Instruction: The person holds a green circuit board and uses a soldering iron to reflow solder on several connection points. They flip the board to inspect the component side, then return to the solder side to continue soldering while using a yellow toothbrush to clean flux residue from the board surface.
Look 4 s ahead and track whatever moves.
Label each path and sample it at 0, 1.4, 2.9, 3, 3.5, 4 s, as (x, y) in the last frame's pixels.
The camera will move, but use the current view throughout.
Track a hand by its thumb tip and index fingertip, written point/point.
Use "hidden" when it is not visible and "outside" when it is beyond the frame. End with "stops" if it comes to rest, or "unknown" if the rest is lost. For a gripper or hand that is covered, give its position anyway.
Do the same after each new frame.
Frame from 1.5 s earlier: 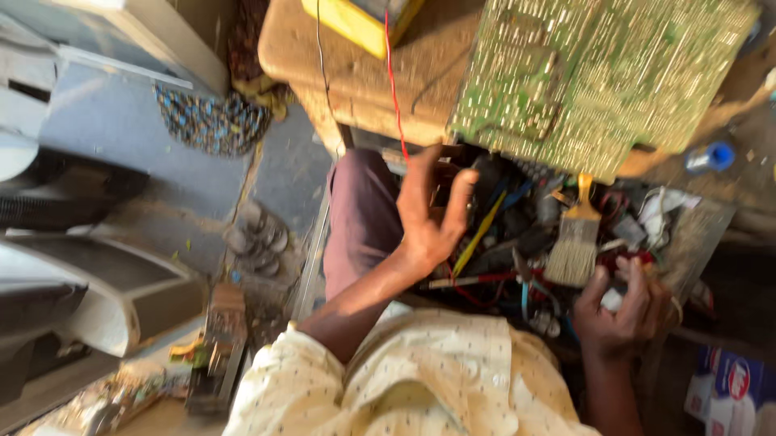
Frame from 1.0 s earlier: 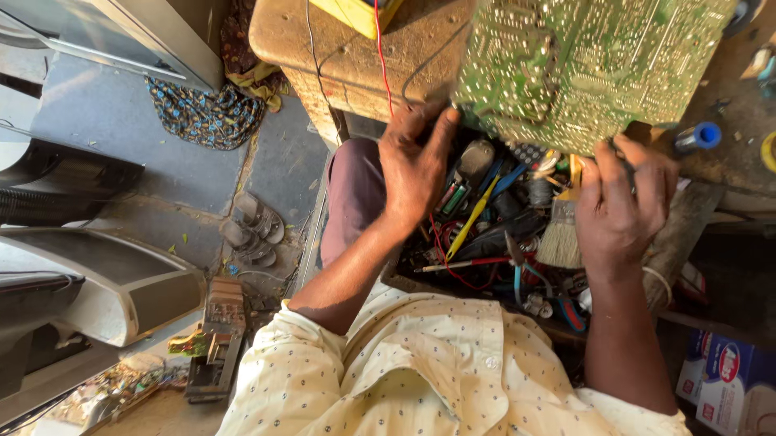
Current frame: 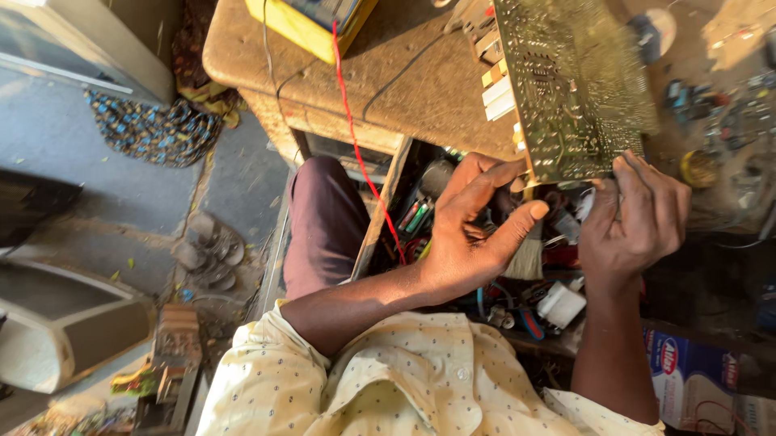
green circuit board: (572, 82) (535, 146) (549, 101) (549, 101) (549, 101) (551, 87)
yellow toothbrush: (426, 251) (426, 251) (328, 174) (338, 148) (400, 42) (410, 61)
soldering iron: hidden hidden (755, 233) (746, 228) (700, 206) (652, 183)
left hand: (538, 210)/(522, 171) (425, 199)/(411, 179) (319, 186)/(324, 162) (333, 175)/(336, 158) (440, 81)/(425, 36) (452, 112)/(454, 38)
right hand: (611, 171)/(619, 160) (433, 265)/(445, 249) (724, 252)/(747, 256) (734, 243)/(747, 238) (738, 254)/(730, 250) (725, 217)/(710, 224)

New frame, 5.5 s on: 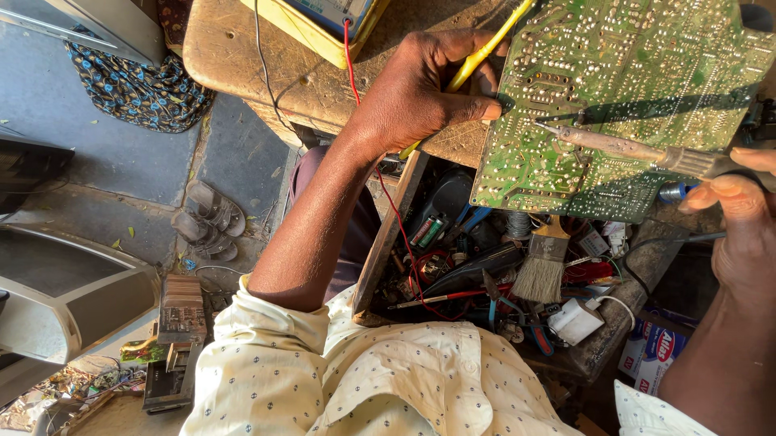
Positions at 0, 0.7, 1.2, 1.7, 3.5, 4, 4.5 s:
yellow toothbrush: (470, 65) (472, 61) (457, 62) (431, 77) (507, 196) (506, 213) (450, 104)
soldering iron: (679, 159) (671, 149) (655, 148) (637, 157) (724, 118) (688, 167) (643, 177)
left hand: (498, 113)/(507, 57) (496, 109)/(499, 69) (483, 95)/(480, 43) (429, 121)/(432, 66) (466, 215)/(508, 152) (463, 231)/(487, 213) (460, 159)/(453, 86)
right hand: (729, 184)/(731, 169) (712, 169)/(723, 158) (687, 164)/(700, 158) (669, 175)/(682, 171) (722, 218)/(702, 227) (729, 226)/(721, 213) (691, 202)/(694, 203)

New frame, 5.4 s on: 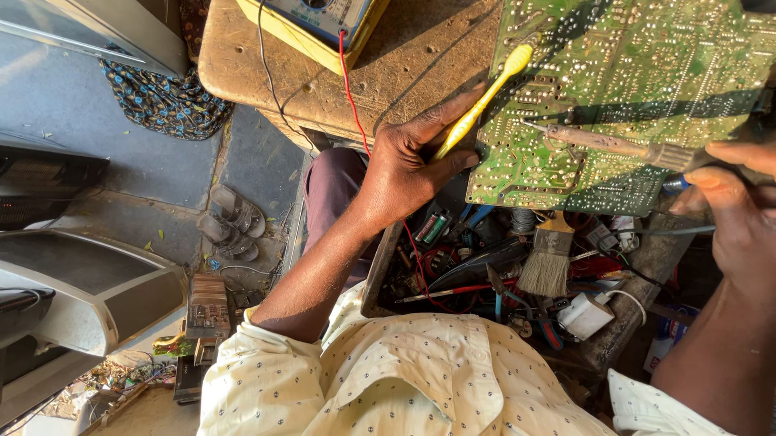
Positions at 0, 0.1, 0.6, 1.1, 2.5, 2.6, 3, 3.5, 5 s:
yellow toothbrush: (474, 114) (476, 114) (481, 110) (471, 109) (485, 148) (511, 210) (493, 147) (467, 71) (487, 73)
soldering iron: (657, 154) (659, 156) (629, 186) (622, 185) (752, 163) (743, 183) (770, 133) (659, 185) (676, 147)
left hand: (476, 158)/(478, 91) (477, 159)/(480, 92) (480, 159)/(480, 87) (471, 151)/(465, 89) (467, 224)/(502, 175) (459, 227)/(488, 198) (475, 211)/(509, 161) (490, 121)/(482, 28) (490, 134)/(502, 43)
right hand: (706, 173)/(714, 159) (705, 177)/(713, 162) (664, 210)/(676, 200) (657, 206)/(665, 203) (765, 260)/(727, 264) (758, 263)/(723, 270) outside/(745, 263) (714, 211)/(714, 211) (726, 162)/(725, 153)

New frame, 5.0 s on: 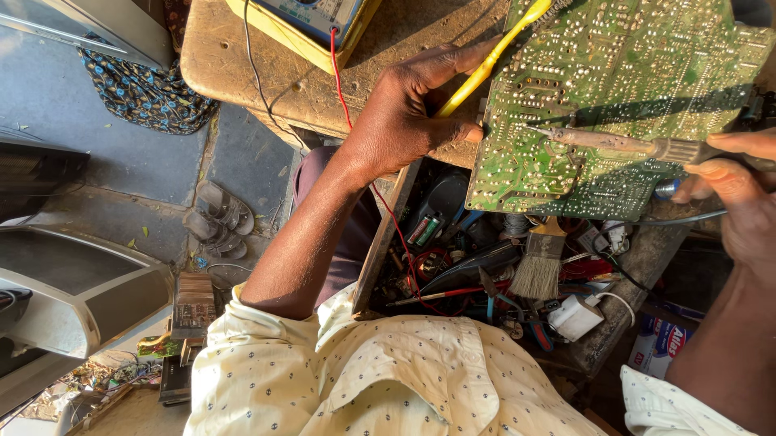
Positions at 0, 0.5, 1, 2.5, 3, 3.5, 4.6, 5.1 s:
yellow toothbrush: (481, 74) (473, 69) (490, 108) (510, 160) (444, 80) (469, 71) (492, 111) (492, 138)
soldering iron: (664, 149) (646, 157) (626, 158) (729, 157) (644, 177) (639, 181) (624, 174) (612, 173)
left hand: (483, 135)/(497, 44) (477, 123)/(489, 38) (462, 167)/(480, 103) (457, 228)/(482, 211) (475, 134)/(451, 44) (480, 134)/(482, 40) (472, 165)/(476, 99) (457, 212)/(480, 134)
right hand: (713, 165)/(712, 156) (678, 171)/(689, 161) (659, 171)/(664, 165) (746, 224)/(730, 231) (692, 201)/(689, 198) (686, 202)/(685, 199) (659, 190)/(667, 184) (647, 187)/(652, 183)

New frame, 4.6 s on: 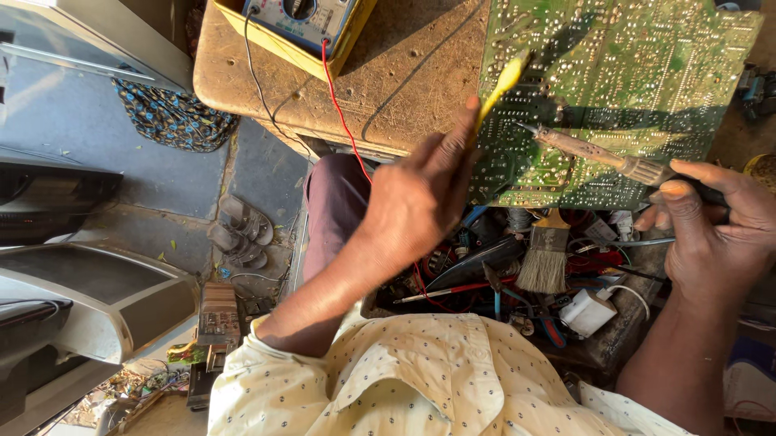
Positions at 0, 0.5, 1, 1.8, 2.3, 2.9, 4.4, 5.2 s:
yellow toothbrush: (486, 109) (491, 136) (522, 192) (446, 91) (462, 79) (457, 86) (505, 192) (461, 95)
soldering iron: (630, 166) (618, 165) (768, 117) (641, 176) (643, 171) (640, 167) (720, 161) (642, 168)
left hand: (471, 163)/(468, 98) (461, 211)/(478, 132) (474, 215)/(506, 148) (464, 146)/(443, 56) (472, 143)/(466, 44) (473, 136)/(459, 51) (487, 223)/(513, 184) (475, 150)/(465, 62)
right hand: (669, 180)/(677, 174) (656, 178)/(661, 173) outside/(750, 242) (693, 195)/(691, 193) (690, 186)/(692, 184) (680, 179)/(682, 175) (767, 222)/(741, 230) (692, 184)/(694, 183)

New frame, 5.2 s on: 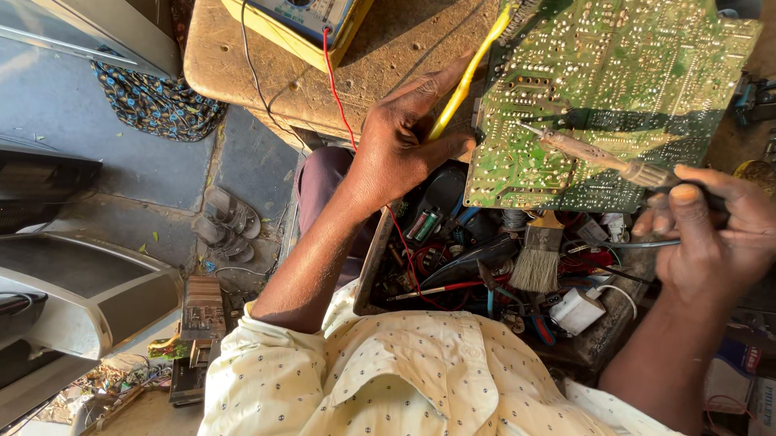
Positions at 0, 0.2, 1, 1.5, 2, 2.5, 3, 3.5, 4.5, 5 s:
yellow toothbrush: (461, 92) (464, 89) (494, 117) (495, 189) (511, 223) (449, 101) (464, 103) (475, 104) (491, 126) (453, 141)
soldering iron: (633, 170) (643, 159) (623, 162) (700, 154) (696, 159) (632, 172) (637, 168) (630, 167) (731, 165) (638, 171)
left hand: (472, 148)/(467, 58) (477, 149)/(467, 59) (474, 175)/(486, 113) (470, 227)/(503, 166) (482, 230)/(500, 216) (462, 154)/(454, 74) (470, 157)/(465, 78) (465, 159)/(463, 95) (449, 210)/(463, 207) (438, 179)/(453, 127)
right hand: (681, 187)/(682, 186) (685, 169)/(687, 170) (655, 171)/(660, 168) (729, 200)/(712, 207) (741, 204)/(730, 201) (680, 187)/(675, 190) (675, 178)/(677, 178) (664, 177)/(666, 175) (756, 229)/(728, 241) (688, 190)/(683, 188)

